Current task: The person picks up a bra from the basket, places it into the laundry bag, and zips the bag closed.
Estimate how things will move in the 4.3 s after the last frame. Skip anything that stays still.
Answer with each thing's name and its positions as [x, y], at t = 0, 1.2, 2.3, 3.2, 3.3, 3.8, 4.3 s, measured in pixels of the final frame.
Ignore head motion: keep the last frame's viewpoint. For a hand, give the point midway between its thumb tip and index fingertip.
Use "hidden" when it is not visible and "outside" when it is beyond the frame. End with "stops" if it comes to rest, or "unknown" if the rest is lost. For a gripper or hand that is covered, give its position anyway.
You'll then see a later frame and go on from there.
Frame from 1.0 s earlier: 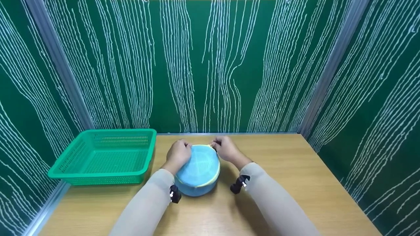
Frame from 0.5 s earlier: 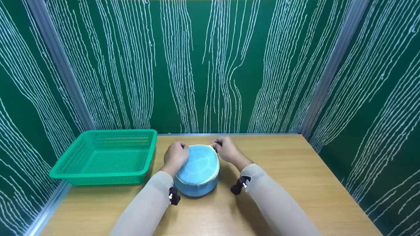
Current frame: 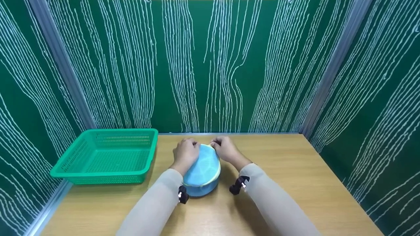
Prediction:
left hand: [207, 142] [197, 147] [205, 144] [203, 143] [205, 143] [201, 143] [197, 144]

